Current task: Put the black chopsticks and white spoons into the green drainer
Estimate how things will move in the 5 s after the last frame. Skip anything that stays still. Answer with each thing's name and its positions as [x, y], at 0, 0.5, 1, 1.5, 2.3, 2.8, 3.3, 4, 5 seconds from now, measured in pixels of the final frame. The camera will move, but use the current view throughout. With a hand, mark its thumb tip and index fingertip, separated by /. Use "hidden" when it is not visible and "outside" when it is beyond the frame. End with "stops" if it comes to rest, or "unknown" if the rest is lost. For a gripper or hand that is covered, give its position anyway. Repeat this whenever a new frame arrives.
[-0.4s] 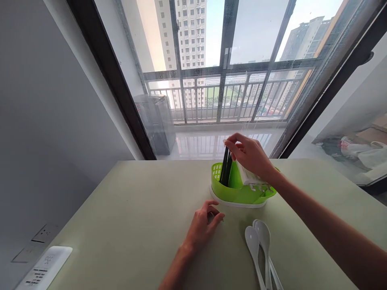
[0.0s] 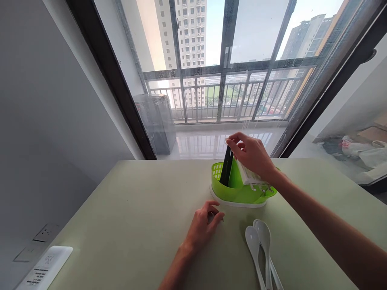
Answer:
white spoon: [255, 254] [255, 254] [255, 254] [255, 254] [240, 236] [226, 156] [226, 179] [225, 183] [225, 183]
white spoon: [267, 250] [267, 250] [267, 250] [267, 250] [267, 250] [267, 250] [267, 250] [267, 250] [256, 231]
left hand: [223, 213]/[221, 207] [223, 213]/[223, 209] [223, 213]/[224, 212] [232, 223]/[233, 222] [234, 205]/[232, 209] [213, 157]/[213, 150] [220, 183]/[226, 175] [226, 217]/[231, 205] [260, 233]/[252, 218]
right hand: [226, 140]/[228, 144] [253, 174]/[251, 173] [271, 228]/[269, 225] [281, 236]/[274, 229] [277, 221]/[271, 221] [275, 221]/[268, 222] [274, 220]/[267, 223] [271, 220]/[265, 223] [274, 221]/[269, 224]

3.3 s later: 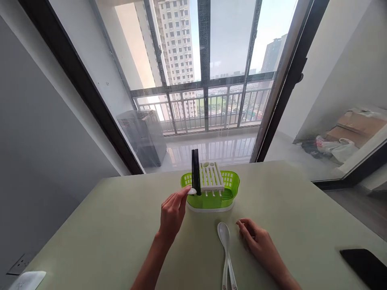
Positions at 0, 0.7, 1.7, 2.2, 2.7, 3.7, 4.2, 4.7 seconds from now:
white spoon: [227, 251] [227, 251] [226, 238] [218, 243] [183, 276] [149, 190] [178, 176] [182, 186]
left hand: [187, 196]/[191, 188] [192, 227]/[195, 216] [229, 239]/[225, 226] [222, 235]/[218, 224] [172, 253]/[178, 247] [139, 187]/[127, 186] [174, 180]/[171, 174] [185, 194]/[186, 186]

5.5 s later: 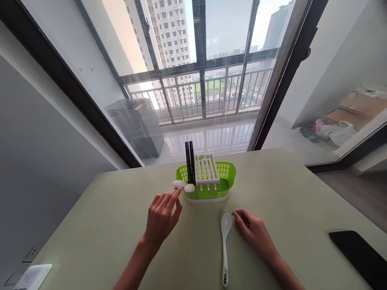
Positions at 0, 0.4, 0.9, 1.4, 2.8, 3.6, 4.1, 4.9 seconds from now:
white spoon: [225, 244] [225, 244] [224, 246] [199, 245] [176, 173] [224, 162] stops
green drainer with white rack: [206, 179] [206, 179] [206, 179] [206, 179] [206, 179] [206, 179] [208, 182] [235, 174]
left hand: [177, 200]/[185, 188] [196, 220]/[200, 213] [229, 231]/[225, 225] [207, 227]/[209, 231] [175, 173]/[178, 171] [162, 195]/[164, 192] [163, 208]/[167, 207] [167, 211]/[172, 211]
right hand: [234, 215]/[233, 220] [234, 215]/[233, 220] [234, 215]/[233, 221] [234, 216]/[233, 221] [233, 215]/[232, 220] [238, 213]/[237, 205] [225, 199]/[226, 189] [253, 188]/[257, 177]

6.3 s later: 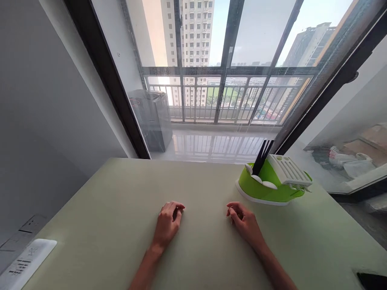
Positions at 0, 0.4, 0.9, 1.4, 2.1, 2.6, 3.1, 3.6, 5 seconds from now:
right hand: [229, 208]/[227, 209] [231, 209]/[227, 209] [230, 209]/[227, 209] [231, 209]/[227, 209] [230, 211]/[228, 211] [230, 213]/[228, 212] [230, 212]/[227, 212] [230, 211]/[227, 212] [284, 205]/[300, 197]

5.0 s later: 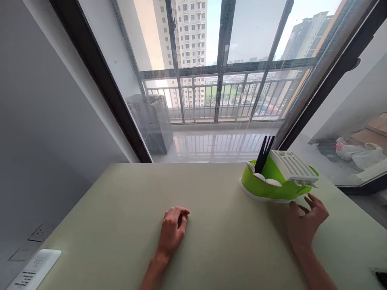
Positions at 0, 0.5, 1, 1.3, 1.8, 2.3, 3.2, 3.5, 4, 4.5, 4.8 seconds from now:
black chopsticks: [264, 155] [264, 155] [264, 155] [264, 155] [264, 155] [264, 155] [264, 155] [264, 155] [211, 170] [169, 141] [144, 195]
green drainer with white rack: [278, 178] [268, 178] [258, 178] [252, 178] [229, 184] [222, 186] stops
left hand: [184, 215]/[189, 216] [184, 215]/[189, 216] [184, 215]/[189, 216] [185, 215]/[189, 216] [185, 216]/[190, 216] [185, 216]/[190, 216] [171, 179]/[172, 177] [200, 158]/[192, 152] [215, 158]/[211, 156] [147, 126]/[148, 126] [137, 168]/[136, 168]

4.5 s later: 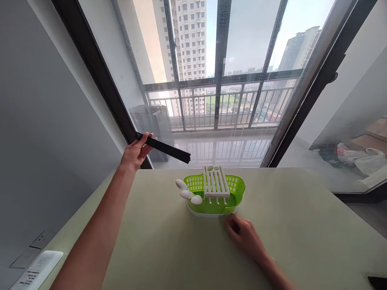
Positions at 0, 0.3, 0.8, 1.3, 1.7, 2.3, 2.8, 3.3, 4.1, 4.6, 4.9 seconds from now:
black chopsticks: [164, 148] [142, 197] [115, 240] [112, 251] stops
white spoon: [197, 200] [197, 200] [197, 200] [197, 200] [197, 200] [198, 198] [196, 190] [163, 167] [146, 223] [148, 226] [149, 226]
white spoon: [186, 194] [186, 194] [186, 194] [186, 194] [186, 194] hidden hidden [165, 180] [136, 233] [136, 237] [135, 238]
white spoon: [181, 184] [181, 184] [181, 184] [181, 184] [181, 184] hidden hidden hidden [132, 239] [130, 242] [129, 243]
left hand: [148, 135]/[149, 135] [138, 174]/[137, 174] [137, 208]/[132, 209] [148, 184]/[140, 184] [188, 197]/[190, 174] [205, 204]/[200, 196] [199, 194]/[199, 188] [155, 158]/[156, 167] [154, 205]/[146, 213] [156, 208]/[147, 214] [157, 209]/[147, 215]

